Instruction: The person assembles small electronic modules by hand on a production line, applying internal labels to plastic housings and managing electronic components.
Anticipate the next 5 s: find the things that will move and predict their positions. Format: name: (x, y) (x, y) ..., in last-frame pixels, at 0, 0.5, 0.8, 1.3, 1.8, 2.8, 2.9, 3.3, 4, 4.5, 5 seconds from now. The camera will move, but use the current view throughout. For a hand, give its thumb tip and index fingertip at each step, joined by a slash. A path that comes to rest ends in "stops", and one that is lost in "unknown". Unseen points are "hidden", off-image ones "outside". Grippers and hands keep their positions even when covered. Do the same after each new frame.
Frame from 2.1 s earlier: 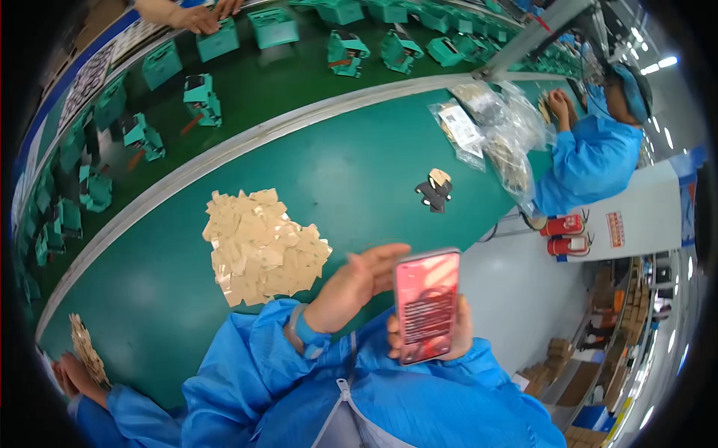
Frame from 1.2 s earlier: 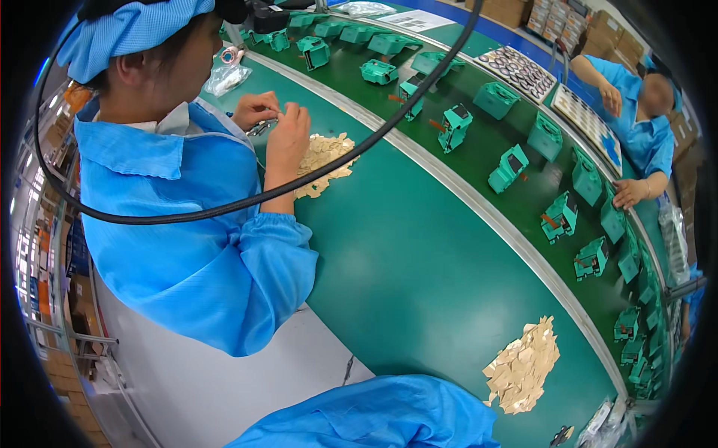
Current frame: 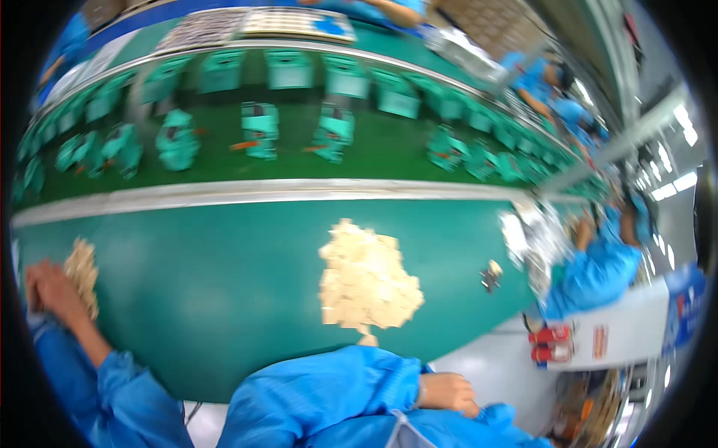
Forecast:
black adhesive label with tan backing: (495, 268) (495, 268) (495, 268) (503, 271) (502, 268) (504, 263) (516, 258) (501, 302) (497, 278) (490, 272) (490, 272)
tan backing paper scrap: (368, 340) (368, 340) (368, 340) (368, 340) (364, 325) (423, 320) (428, 319) (468, 317) hidden hidden hidden
left hand: (435, 379)/(438, 374) (445, 399)/(461, 392) (450, 395)/(471, 388) (440, 404)/(446, 394) (365, 372)/(379, 352) (427, 355)/(429, 348) (431, 354)/(428, 341) (474, 321)/(462, 296) (493, 283)/(498, 269) (505, 315)/(504, 307) (485, 254)/(486, 254)

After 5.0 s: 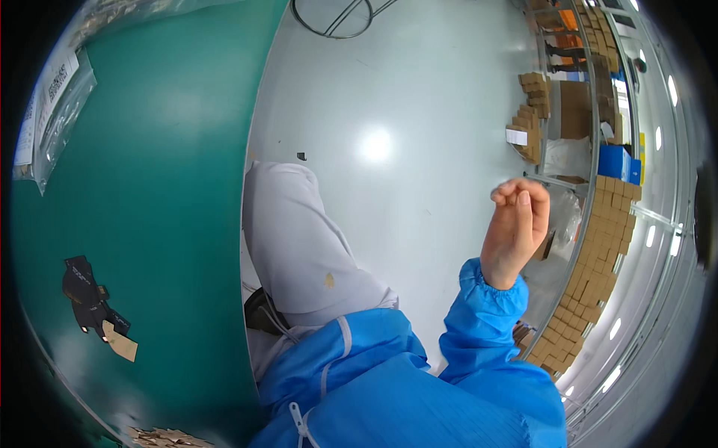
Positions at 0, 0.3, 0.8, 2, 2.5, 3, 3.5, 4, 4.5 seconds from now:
black adhesive label with tan backing: (120, 343) (120, 343) (120, 343) (120, 343) (120, 343) (126, 383) outside outside outside
left hand: (107, 397)/(95, 362) (100, 418)/(90, 390) unknown
right hand: (525, 194)/(522, 184) (513, 227)/(514, 212) (647, 352)/(646, 349) (129, 418)/(109, 419) (122, 278)/(94, 257) (135, 380)/(130, 375) outside outside outside

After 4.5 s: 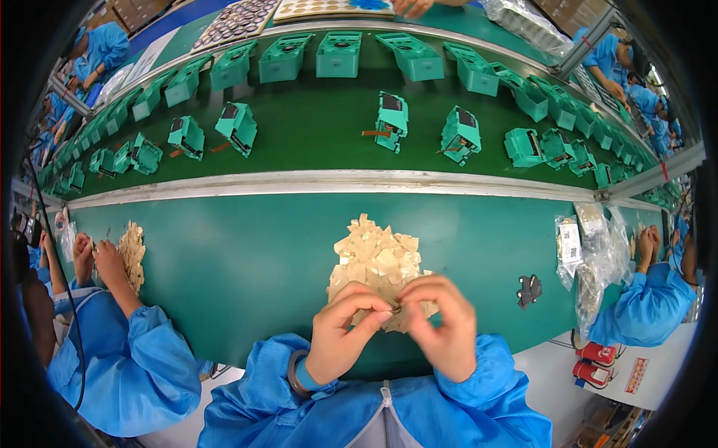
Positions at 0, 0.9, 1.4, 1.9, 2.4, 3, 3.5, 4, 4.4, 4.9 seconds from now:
black adhesive label with tan backing: (395, 307) (392, 319) (398, 318) (400, 319) (405, 321) (409, 319) (373, 287) (332, 249) (433, 311) (437, 312)
left hand: (386, 317)/(387, 308) (387, 328)/(390, 305) (391, 327)/(393, 316) (393, 328)/(393, 320) (396, 326)/(399, 320) (400, 325)/(404, 316) (144, 234)/(148, 229) (250, 276)/(283, 263) (413, 309)/(435, 290) (421, 307)/(445, 293)
right hand: (411, 304)/(414, 296) (411, 317)/(404, 312) (412, 326)/(414, 315) (410, 330)/(412, 318) (411, 325)/(414, 316) (419, 317)/(421, 311) (447, 285)/(445, 280) (469, 320)/(484, 307) (442, 320)/(460, 300) (453, 317)/(457, 311)

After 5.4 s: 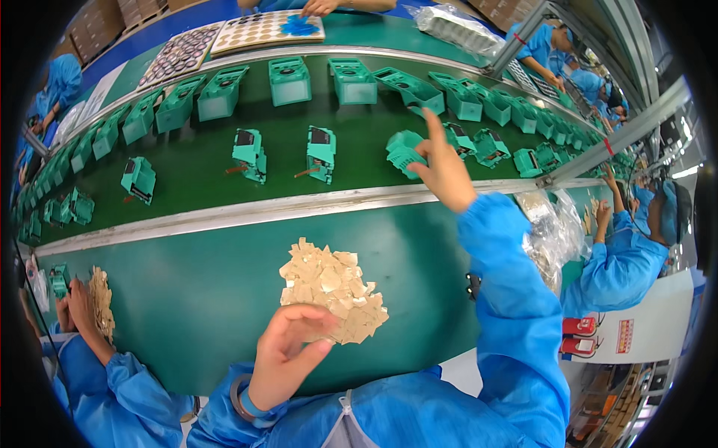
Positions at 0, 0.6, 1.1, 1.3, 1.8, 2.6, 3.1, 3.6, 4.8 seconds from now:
black adhesive label with tan backing: (417, 109) (378, 323) (392, 337) (392, 337) (395, 338) (378, 350) (389, 358) (384, 355) (370, 363)
green plastic housing: (407, 153) (361, 360) (370, 365) (375, 364) (380, 362) (367, 350) (370, 355) (367, 355) (361, 360)
left hand: (327, 341)/(323, 306) (359, 364)/(363, 329) (375, 362)/(377, 331) (377, 359)/(379, 331) (381, 356)/(383, 334) (373, 365)/(360, 337) (375, 383)/(361, 356) (374, 383)/(352, 357) (355, 381)/(348, 356)
right hand: (418, 175)/(426, 117) (390, 339)/(407, 315) (381, 348)/(407, 330) (383, 347)/(406, 331) (386, 345)/(410, 334) (380, 358)/(396, 348) (377, 373)/(396, 354) (373, 371)/(392, 353) (370, 367)/(382, 351)

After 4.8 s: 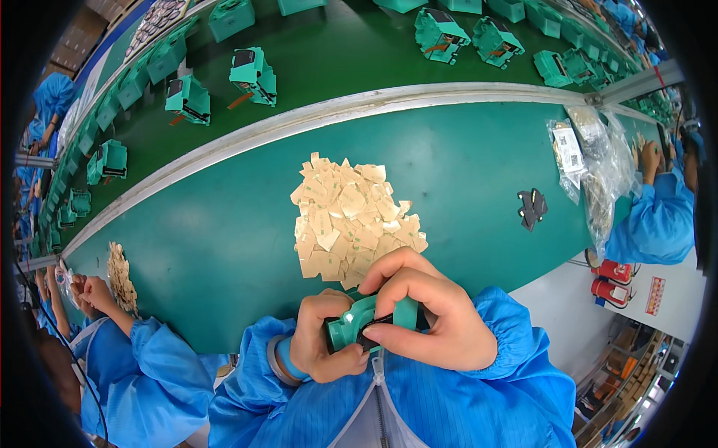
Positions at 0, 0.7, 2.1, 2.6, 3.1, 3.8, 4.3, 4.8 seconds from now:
black adhesive label with tan backing: (375, 330) (366, 311) (312, 37) stops
green plastic housing: (366, 324) (366, 299) (315, 46) stops
black adhesive label with tan backing: hidden (546, 200) (532, 208) (542, 208) (432, 262) (377, 231) (389, 232) (357, 201)
left hand: (364, 344)/(349, 320) (367, 330)/(337, 311) (361, 285)/(365, 268) (418, 292)/(433, 275) (413, 280)/(418, 264) (379, 253)/(376, 241) (387, 251)/(388, 240) (353, 227)/(353, 218)
right hand: (373, 340)/(386, 320) (433, 253)/(449, 205) (532, 220)/(537, 204) (542, 215)/(544, 207) (438, 263)/(445, 241) (393, 245)/(394, 226) (400, 244)/(400, 229) (420, 207)/(422, 198)

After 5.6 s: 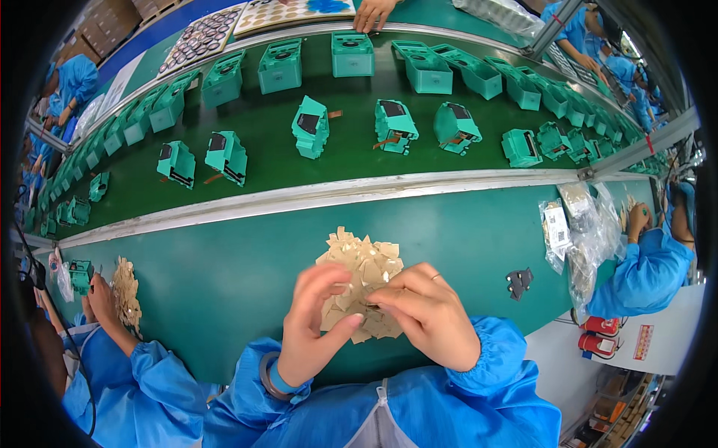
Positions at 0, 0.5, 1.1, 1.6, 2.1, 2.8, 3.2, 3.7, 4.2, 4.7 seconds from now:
black adhesive label with tan backing: (371, 306) (376, 310) (386, 318) (373, 310) (403, 340) (508, 113) (523, 124) (472, 292) (473, 306) (471, 303)
green plastic housing: (521, 147) (521, 147) (521, 147) (521, 147) (521, 147) (510, 146) (489, 197) (438, 336) (442, 337) (444, 329)
left hand: (354, 313)/(351, 280) (367, 316)/(364, 307) (374, 320)/(377, 313) (369, 314)/(360, 296) (390, 338)/(387, 284) (377, 307)/(376, 297) (428, 324)/(418, 270) (440, 336)/(444, 298) (446, 331)/(450, 300) (451, 319)/(450, 295)
right hand: (386, 311)/(380, 298) (395, 311)/(394, 300) (396, 319)/(396, 309) (426, 283)/(425, 277) (405, 332)/(403, 321) (513, 180)/(522, 128) (515, 215)/(530, 142) (477, 313)/(498, 295) (458, 317)/(487, 296) (458, 308)/(487, 296)

